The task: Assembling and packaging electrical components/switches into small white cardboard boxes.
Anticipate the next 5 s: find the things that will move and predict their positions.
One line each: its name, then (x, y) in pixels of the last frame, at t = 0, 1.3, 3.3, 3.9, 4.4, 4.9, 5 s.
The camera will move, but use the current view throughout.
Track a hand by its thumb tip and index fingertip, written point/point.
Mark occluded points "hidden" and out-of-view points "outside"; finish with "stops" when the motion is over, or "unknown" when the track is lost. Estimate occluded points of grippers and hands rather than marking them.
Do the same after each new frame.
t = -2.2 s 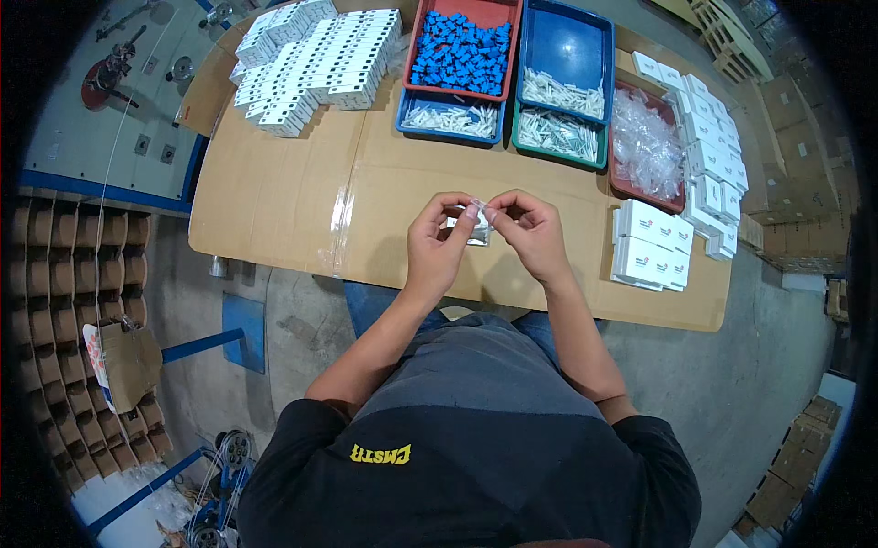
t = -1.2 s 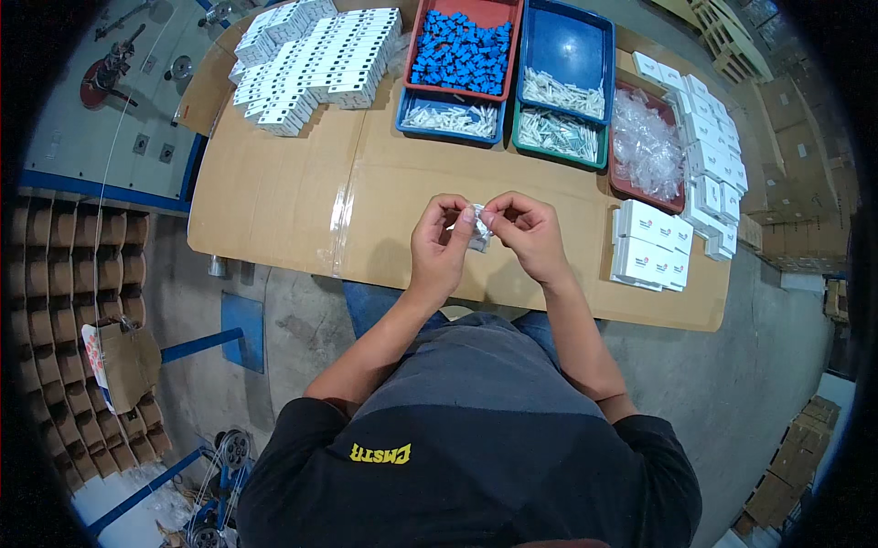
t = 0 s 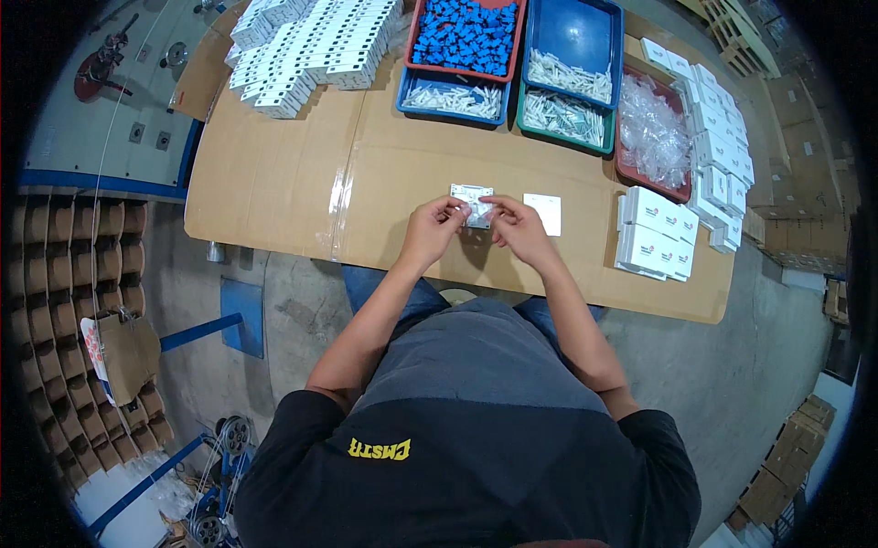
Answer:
left hand: (464, 212)/(466, 206) (456, 215)/(456, 209) (459, 229)/(461, 213) (463, 231)/(460, 191) (464, 237)/(453, 185) stops
right hand: (488, 219)/(481, 201) (478, 214)/(473, 208) (487, 220)/(487, 217) (487, 220)/(489, 218) (519, 87)/(517, 84) (514, 10)/(514, 6) (517, 9)/(516, 3)

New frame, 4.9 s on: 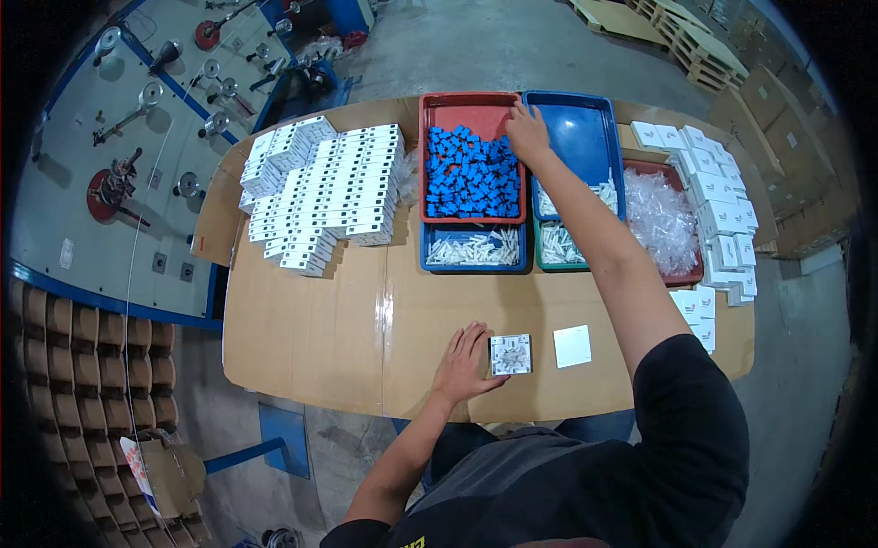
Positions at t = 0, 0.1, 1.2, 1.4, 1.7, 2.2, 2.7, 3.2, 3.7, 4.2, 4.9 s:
small clear plastic bag of parts: (510, 355) (510, 355) (510, 355) (510, 355) (510, 355) (510, 355) (510, 355) (510, 355) (510, 355) (508, 346) (491, 365)
white plastic socket box base: (510, 353) (510, 353) (510, 353) (510, 353) (510, 353) (510, 353) (510, 353) (510, 353) (510, 353) (507, 343) (490, 362)
small blue connector: hidden hidden (623, 257) (619, 264) (538, 289) (502, 338) (499, 340) (499, 339) (497, 336) (490, 328) (497, 338)
right hand: (512, 130)/(510, 125) (515, 129)/(512, 122) (644, 262)/(616, 234) (636, 270)/(610, 242) (552, 298)/(540, 279) (505, 342)/(502, 328) (505, 346)/(500, 334) (504, 349)/(499, 335) (514, 344)/(515, 325) (573, 342)/(585, 332) (590, 329)/(578, 315)

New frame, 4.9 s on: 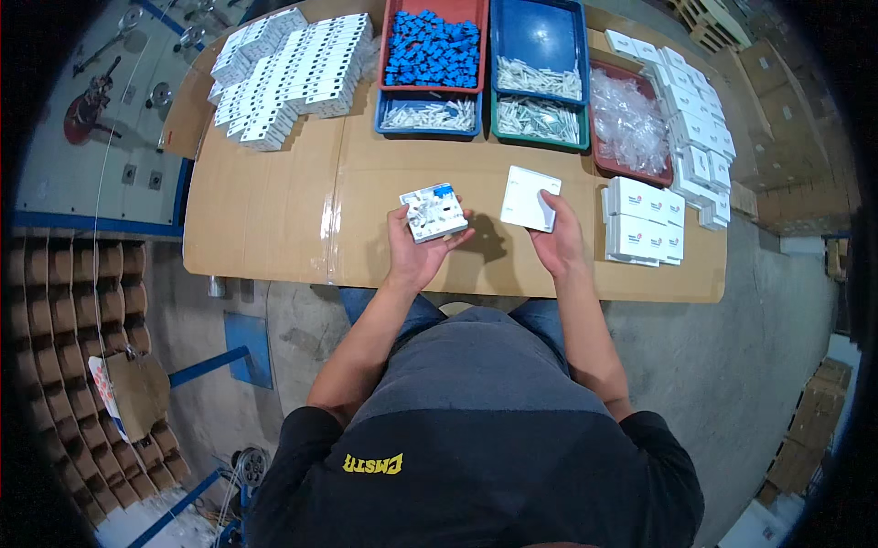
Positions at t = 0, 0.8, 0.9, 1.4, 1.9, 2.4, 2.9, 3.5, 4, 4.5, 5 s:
small clear plastic bag of parts: (434, 214) (458, 217) (461, 220) (458, 223) (461, 220) hidden hidden hidden hidden hidden (455, 218)
white plastic socket box base: (434, 212) (457, 217) (460, 218) (457, 220) (459, 217) (455, 219) (453, 217) (450, 219) (452, 218) (447, 209) (463, 220)
white square plastic cover: (530, 199) (546, 183) (543, 184) (548, 191) (539, 195) (466, 220) (466, 220) (465, 220) (469, 219) (465, 205) (463, 197)
small blue connector: (443, 192) (475, 194) (476, 197) (471, 198) (473, 193) hidden hidden hidden hidden hidden (499, 230)
left hand: (407, 205)/(445, 189) (432, 196)/(469, 181) (443, 200)/(471, 182) (449, 209)/(466, 188) (451, 217)/(467, 185) (432, 195)/(477, 192) (435, 195)/(475, 191) (431, 198)/(471, 194) (436, 197)/(477, 194) (416, 188)/(472, 180) (415, 189)/(487, 190)
right hand: (544, 193)/(532, 181) (575, 198)/(543, 153) (573, 201)/(539, 156) (587, 193)/(536, 157) (561, 194)/(528, 160) (474, 252)/(457, 204) (471, 253)/(453, 207) (470, 255)/(449, 210) (475, 257)/(452, 210) (478, 250)/(459, 190) (469, 219)/(446, 174)

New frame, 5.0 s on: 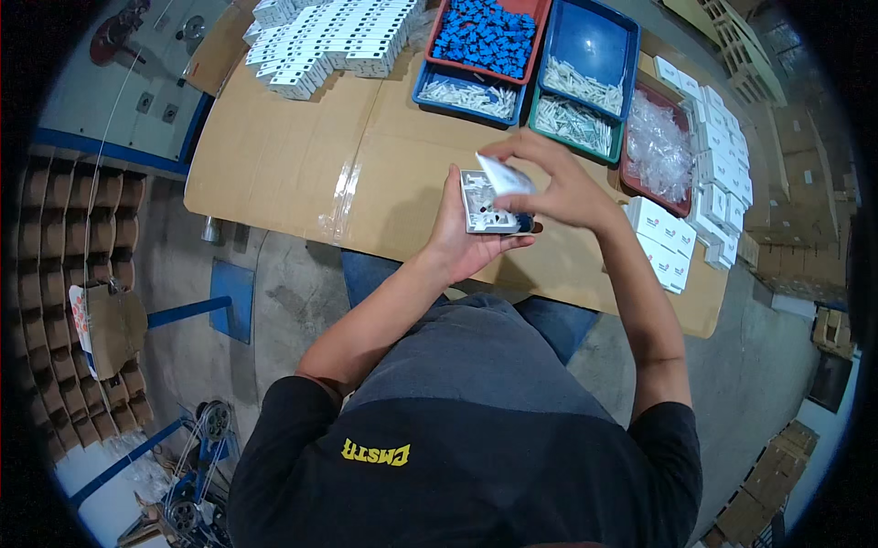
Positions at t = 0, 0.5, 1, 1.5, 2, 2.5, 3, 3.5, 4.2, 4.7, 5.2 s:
white plastic socket box base: (490, 204) (501, 206) (498, 206) (497, 206) (498, 213) (491, 211) (489, 222) (494, 219) (478, 183) (488, 210) (484, 202)
white square plastic cover: (506, 178) (521, 165) (505, 174) (498, 178) (497, 190) (490, 195) (493, 205) (495, 200) (494, 181) (504, 206) (508, 201)
small blue connector: (524, 221) (526, 221) (524, 221) (523, 220) (523, 224) (520, 223) hidden hidden (468, 179) (474, 178) (480, 177)
left hand: (449, 163)/(519, 179) (465, 167)/(524, 173) (470, 167)/(524, 175) (473, 166)/(520, 174) (478, 171)/(518, 179) (479, 170)/(512, 177) (470, 168)/(509, 178) (467, 162)/(512, 172) (446, 153)/(490, 162) (460, 160)/(510, 176) (459, 160)/(513, 174)
right hand: (503, 203)/(487, 154) (490, 143)/(477, 153) (481, 167)/(478, 172) (477, 172)/(476, 177) (476, 187)/(475, 192) (476, 192)/(464, 184) (480, 220)/(472, 182) (488, 211)/(471, 170) (496, 201)/(494, 165) (478, 221)/(494, 148) (489, 243)/(489, 172)

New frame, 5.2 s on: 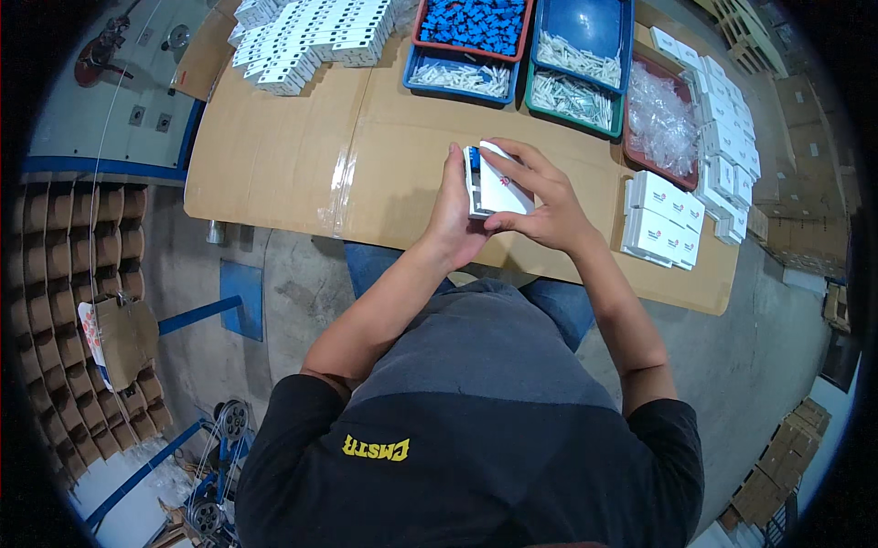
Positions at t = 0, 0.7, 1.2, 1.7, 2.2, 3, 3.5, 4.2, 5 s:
white plastic socket box base: (480, 185) (479, 186) (484, 187) (481, 195) (520, 196) (498, 195) stops
white square plastic cover: (505, 182) (499, 184) (505, 199) (496, 194) (503, 192) (523, 157) (503, 154) (499, 166) (495, 161)
small blue connector: (475, 159) hidden hidden hidden hidden (519, 218) (519, 213) stops
left hand: (451, 143)/(510, 154) (459, 143)/(508, 151) (483, 169)/(511, 177) (497, 195)/(500, 165) (522, 235)/(509, 153) (464, 164)/(519, 171) (467, 163)/(517, 168) (473, 167)/(514, 166) (474, 165)/(518, 167)
right hand: (487, 227)/(483, 154) (481, 231)/(475, 163) (487, 250)/(488, 171) (486, 243)/(501, 157) (502, 195)/(500, 166) (529, 158)/(507, 134) (512, 145)/(483, 140) (500, 162)/(474, 158) (502, 159)/(480, 151)

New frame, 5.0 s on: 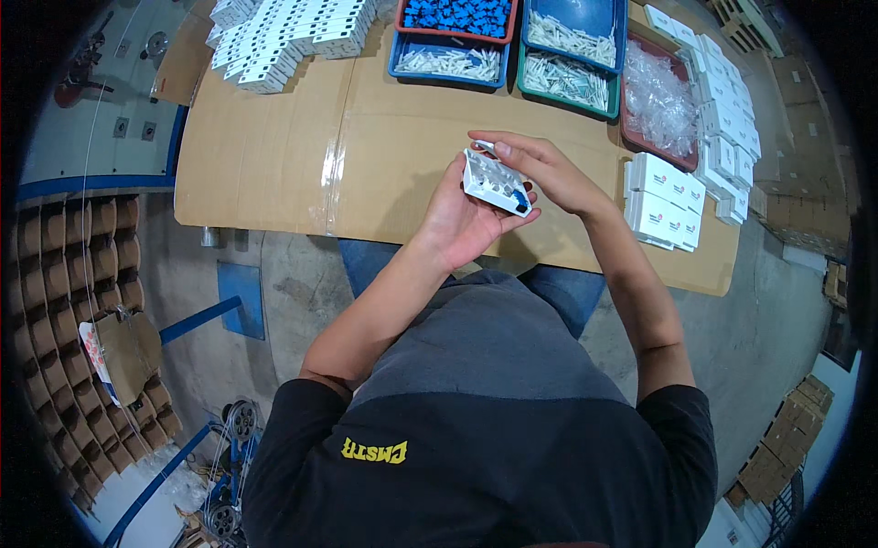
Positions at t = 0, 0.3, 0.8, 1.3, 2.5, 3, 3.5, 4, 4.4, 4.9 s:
white plastic socket box base: (495, 185) (493, 183) (492, 184) (487, 182) (478, 197) (477, 193) (474, 155) (506, 165) (520, 179) (517, 191)
white square plastic cover: (490, 149) (487, 147) (483, 154) (480, 157) (486, 191) (485, 190) (478, 151) (495, 152) (520, 166) (518, 177)
left hand: (468, 155)/(514, 154) (465, 154)/(511, 154) (466, 152)/(509, 151) (461, 150)/(502, 149) (459, 160)/(502, 165) (459, 162)/(498, 165) (454, 146)/(480, 129) (501, 183)/(485, 139) (503, 195)/(494, 152) (498, 201)/(494, 170)
right hand: (496, 148)/(473, 140) (494, 148)/(469, 140) (490, 153)/(464, 143) (485, 159)/(468, 146) (483, 199)/(468, 159) (478, 213)/(467, 162) (500, 185)/(512, 130) (528, 171)/(525, 130) (525, 198)/(523, 164) (517, 212)/(521, 178)

